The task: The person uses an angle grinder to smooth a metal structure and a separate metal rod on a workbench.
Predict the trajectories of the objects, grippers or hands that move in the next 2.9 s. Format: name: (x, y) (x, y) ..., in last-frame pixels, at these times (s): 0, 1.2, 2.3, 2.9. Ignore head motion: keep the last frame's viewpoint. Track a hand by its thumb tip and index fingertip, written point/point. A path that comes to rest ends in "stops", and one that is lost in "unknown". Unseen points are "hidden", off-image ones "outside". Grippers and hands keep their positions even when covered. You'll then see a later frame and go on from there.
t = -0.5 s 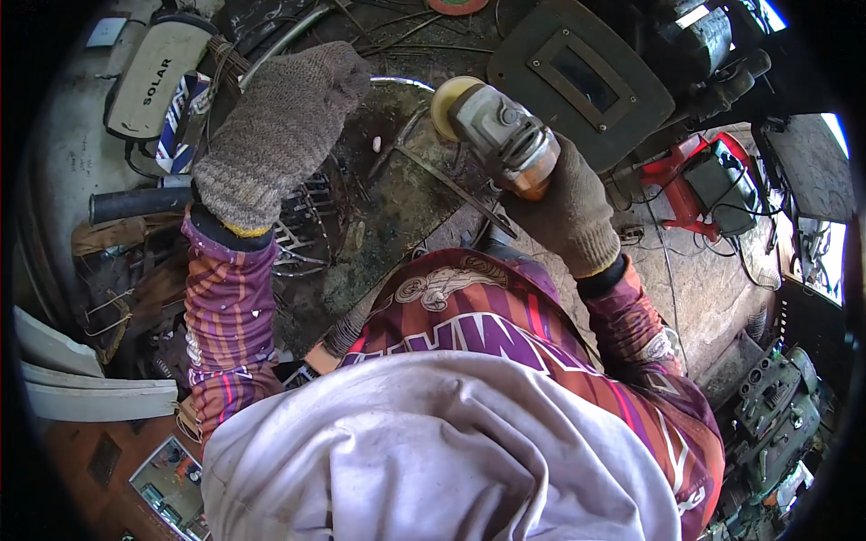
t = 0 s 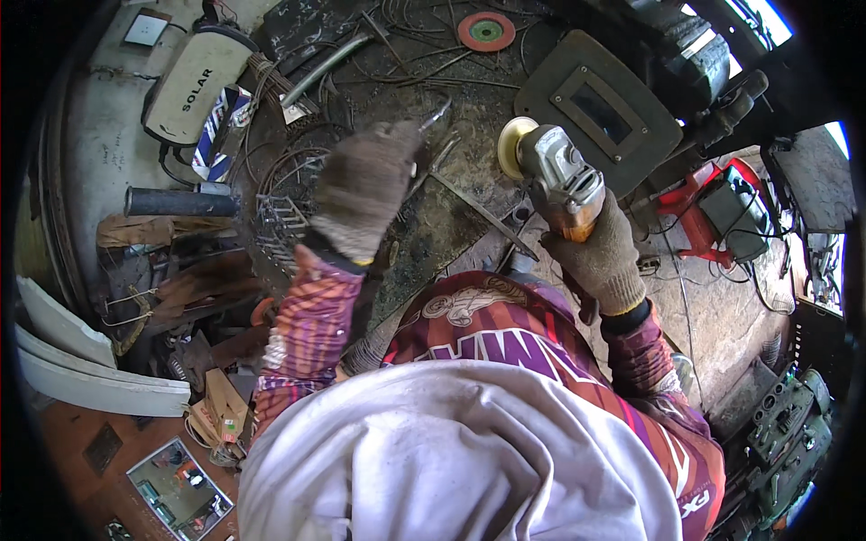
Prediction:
orange angle grinder: (566, 192) (518, 104) (527, 127) (540, 142)
thin curved metal rod: (430, 122) (440, 186) stops
left hand: (405, 147)/(407, 127) (550, 239)/(530, 213) (589, 192)/(544, 135) (516, 221)/(499, 182)
right hand: (544, 238)/(578, 185) (497, 119)/(530, 81) (492, 137)/(536, 101) (507, 152)/(541, 117)

